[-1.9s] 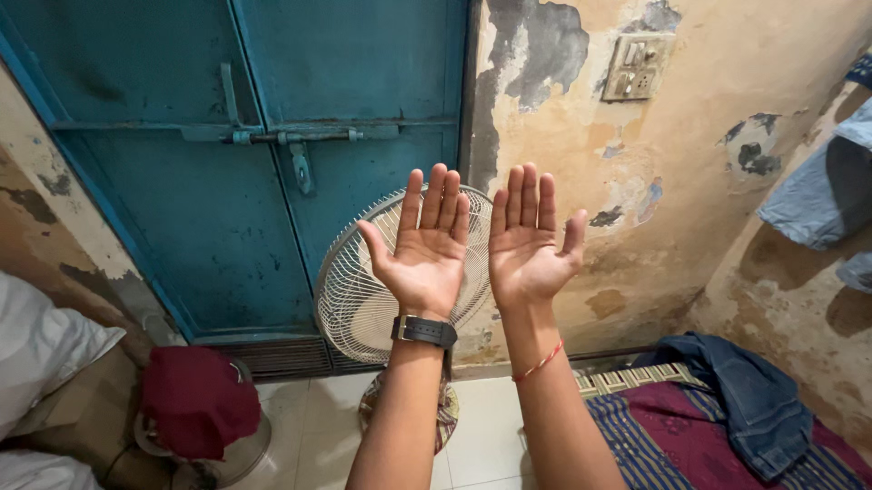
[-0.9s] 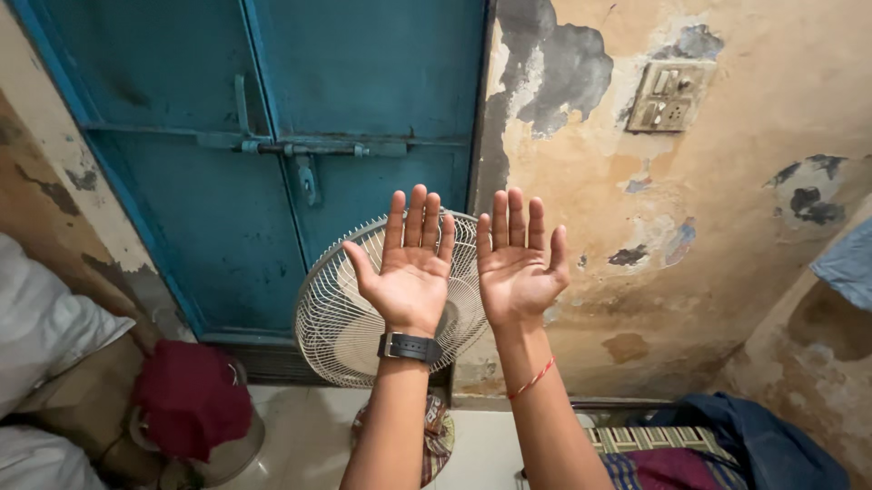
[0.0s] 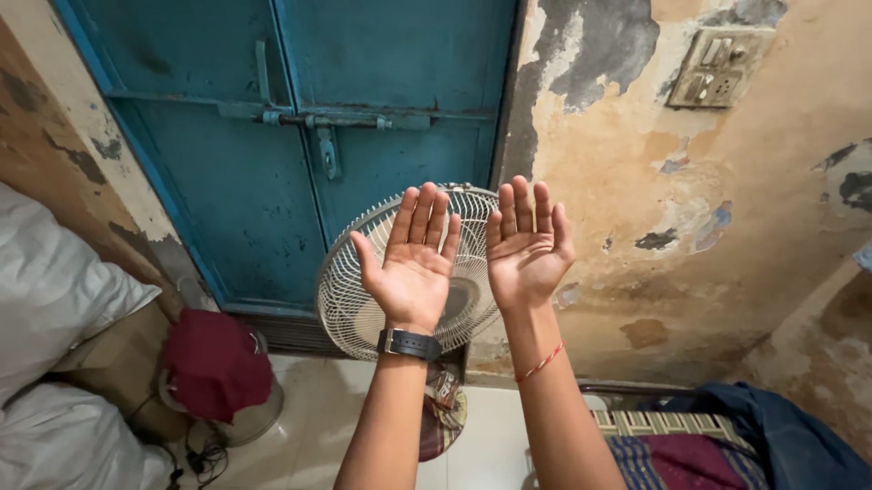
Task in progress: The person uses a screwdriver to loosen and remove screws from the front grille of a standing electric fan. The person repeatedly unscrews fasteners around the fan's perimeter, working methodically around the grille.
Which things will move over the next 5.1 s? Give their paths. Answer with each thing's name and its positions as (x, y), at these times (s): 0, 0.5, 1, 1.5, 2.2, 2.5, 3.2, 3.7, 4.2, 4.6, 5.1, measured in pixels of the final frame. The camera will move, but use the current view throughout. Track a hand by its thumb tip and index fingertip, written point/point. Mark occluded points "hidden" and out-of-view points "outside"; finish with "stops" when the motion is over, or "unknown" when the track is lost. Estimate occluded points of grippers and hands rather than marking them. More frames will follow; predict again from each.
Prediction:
white pedestal fan: (413, 276) (413, 276) (443, 269) (432, 275) (470, 354) (481, 374) (518, 378) (524, 402) outside outside outside
left hand: (348, 231)/(413, 189) (373, 225)/(391, 214) (372, 246)/(360, 233) (349, 253)/(353, 246) (372, 256)/(388, 248) (403, 266)/(409, 259) (421, 325)/(423, 279) (414, 319)/(423, 285) (455, 353)/(494, 324) (474, 359)/(497, 320) (471, 445)/(488, 385)
right hand: (561, 207)/(543, 185) (549, 203)/(540, 190) (534, 195)/(534, 194) (529, 200)/(529, 213) (558, 357)/(585, 367) (553, 380)/(580, 376) (595, 337)/(613, 333) (551, 380)/(585, 389) outside outside outside

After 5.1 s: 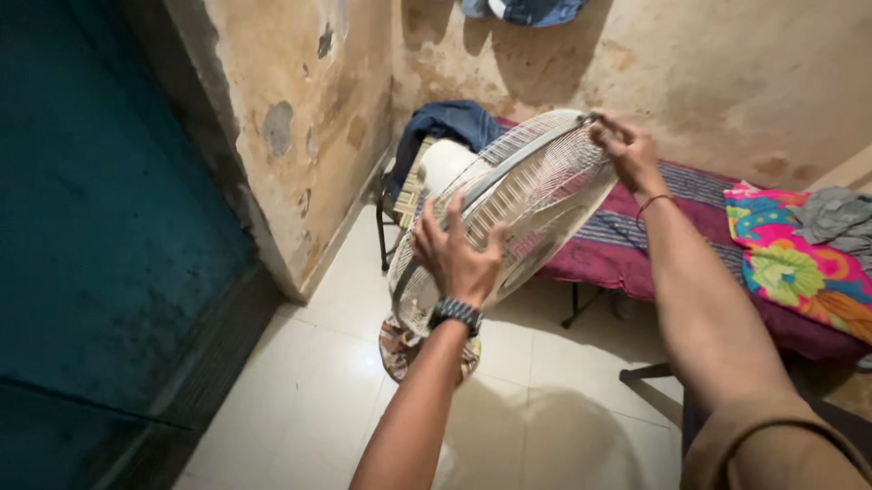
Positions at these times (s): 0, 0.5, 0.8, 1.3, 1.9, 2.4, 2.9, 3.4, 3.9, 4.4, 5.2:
white pedestal fan: (497, 211) (489, 213) (499, 220) (476, 230) (476, 230) (476, 230) (476, 230) (476, 230) (441, 274) (444, 259) (473, 251)
small pink rag: (421, 413) (421, 413) (421, 413) (421, 413) (421, 413) (443, 379) (477, 410) (450, 406) (425, 394) (437, 399) (479, 384)
left hand: (504, 223)/(462, 192) (454, 208)/(414, 170) (480, 227)/(432, 190) (486, 378)/(482, 347) (445, 431)/(432, 411) (442, 419)/(429, 401) (462, 420)/(456, 392) (423, 402)/(434, 401) (415, 386)/(423, 382) (418, 368)/(420, 373) (470, 325)/(471, 327)
right hand: (596, 126)/(596, 113) (576, 135)/(594, 128) (589, 131)/(598, 121) (539, 317)/(561, 306) (454, 428)/(453, 416) (442, 399)/(444, 391) (464, 408)/(462, 417) (440, 427)/(435, 421) (427, 284)/(445, 271) (435, 271)/(448, 262) (473, 339)/(461, 336)

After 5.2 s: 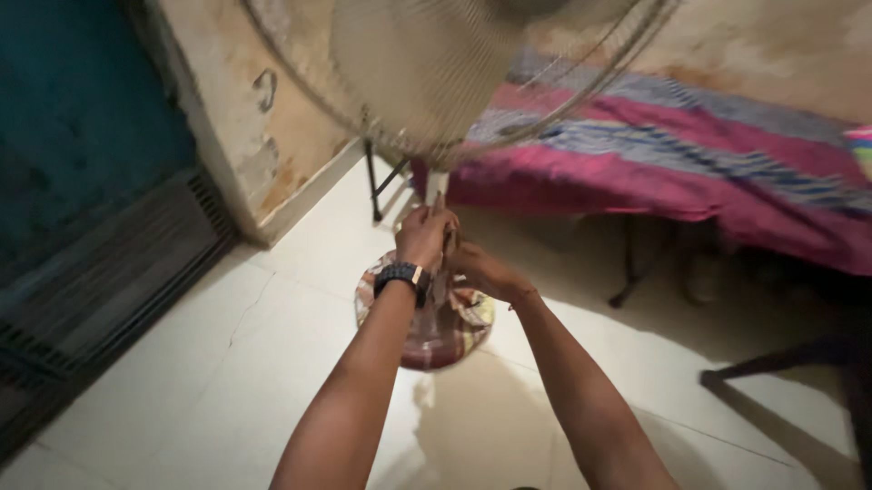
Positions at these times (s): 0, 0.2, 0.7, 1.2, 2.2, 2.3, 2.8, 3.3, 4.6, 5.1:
small pink rag: (439, 279) (599, 252) hidden hidden hidden hidden hidden hidden hidden hidden
blue-handled screwdriver: hidden hidden hidden hidden (561, 154) (561, 154) (561, 154) (524, 140) outside (687, 43)
blue-handled pliers: hidden hidden hidden hidden (540, 148) (540, 148) (540, 148) (522, 144) (548, 68) (561, 176)
maroon and blue striped bedsheet: (654, 157) (654, 157) (654, 157) (654, 157) (654, 157) (654, 157) (654, 157) (552, 80) outside outside
left hand: (448, 219)/(450, 227) (513, 187)/(510, 193) (657, 127)/(612, 123) outside/(819, 127) (688, 139)/(660, 145) (658, 123)/(633, 125) (509, 137)/(486, 134) (444, 150)/(435, 146) (568, 53)/(549, 57) (581, 149)/(552, 162)
right hand: (455, 251)/(438, 251) (514, 253)/(506, 240) (791, 98)/(771, 56) outside (755, 88)/(746, 73) (701, 55)/(689, 43) (567, 114)/(551, 108) (541, 132)/(527, 125) outside outside/(639, 22)

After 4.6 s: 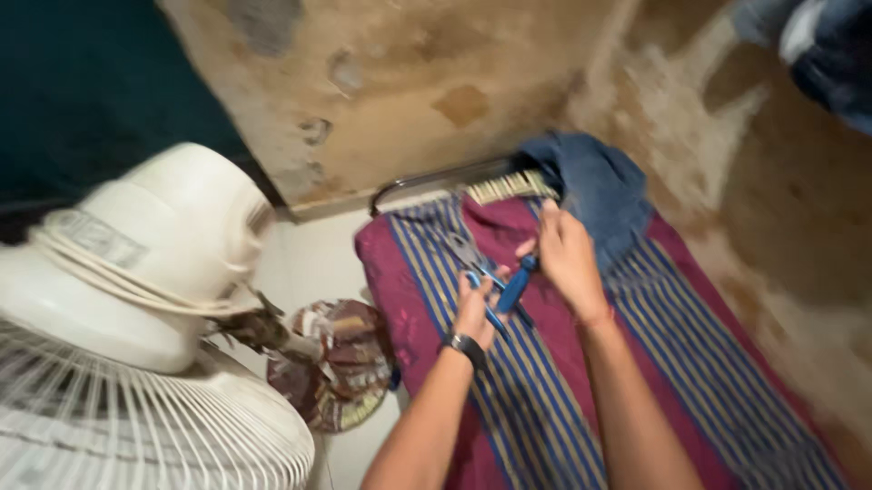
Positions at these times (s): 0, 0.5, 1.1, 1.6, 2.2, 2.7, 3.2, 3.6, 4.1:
white pedestal fan: (136, 354) (136, 354) (136, 354) (136, 354) outside outside outside outside outside
blue-handled screwdriver: (519, 279) (503, 400) (322, 398) hidden hidden hidden hidden outside outside
blue-handled pliers: (477, 269) (464, 358) hidden hidden hidden hidden hidden hidden outside
left hand: (489, 277)/(481, 262) (492, 356)/(473, 339) (482, 443)/(474, 402) unknown
right hand: (542, 204)/(531, 230) (495, 350)/(492, 330) (290, 364)/(321, 281) unknown

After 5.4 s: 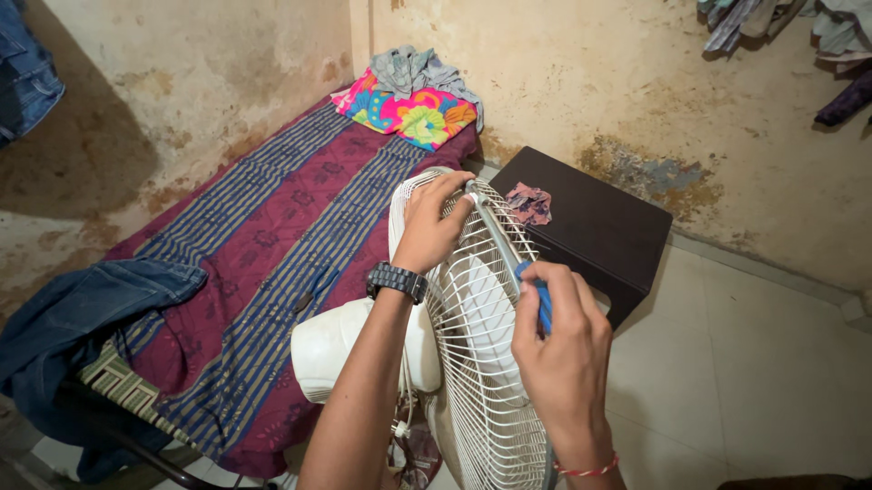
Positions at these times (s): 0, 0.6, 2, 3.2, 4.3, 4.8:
blue-handled screwdriver: (527, 275) (553, 272) (538, 277) (527, 268) (525, 255) (522, 254)
left hand: (470, 200)/(471, 178) (460, 200)/(470, 177) (474, 196)/(472, 177) (462, 183)/(459, 165) stops
right hand: (529, 286)/(533, 273) (551, 291)/(562, 258) (543, 283)/(543, 256) (537, 279)/(564, 281) (529, 260)/(538, 267) (519, 272)/(534, 269)

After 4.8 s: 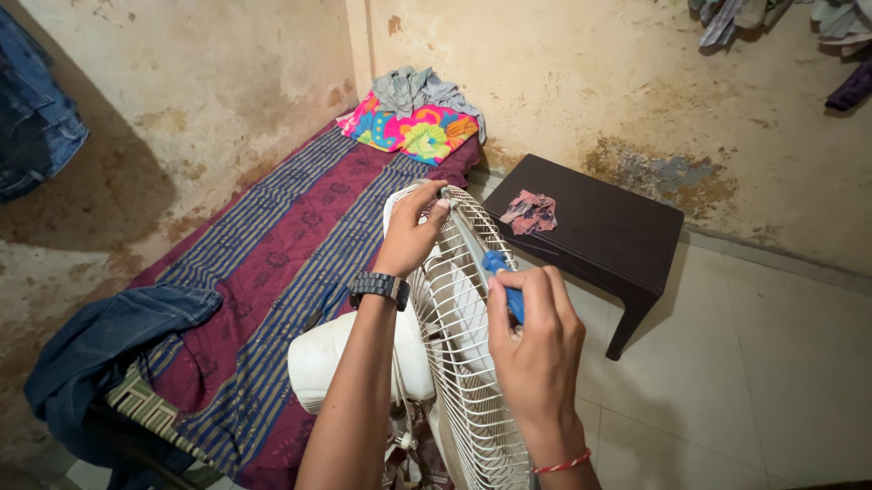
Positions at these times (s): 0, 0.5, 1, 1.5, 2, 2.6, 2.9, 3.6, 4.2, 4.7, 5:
blue-handled screwdriver: (497, 265) (510, 259) (514, 257) (508, 263) (502, 275) (520, 272) (522, 270) (520, 264) stops
left hand: (446, 203)/(445, 184) (448, 204)/(446, 186) (452, 205)/(447, 187) (453, 206)/(447, 187) (453, 206)/(447, 186) (454, 206)/(447, 184) (458, 213)/(451, 185) stops
right hand: (496, 283)/(510, 279) (519, 287)/(518, 272) (541, 262)/(562, 241) (523, 283)/(537, 275) (510, 301)/(531, 274) (532, 280)/(532, 273) (533, 276)/(532, 271) (537, 264)/(554, 265) (542, 268)/(541, 276) (532, 261)/(542, 273) (523, 271)/(535, 280)

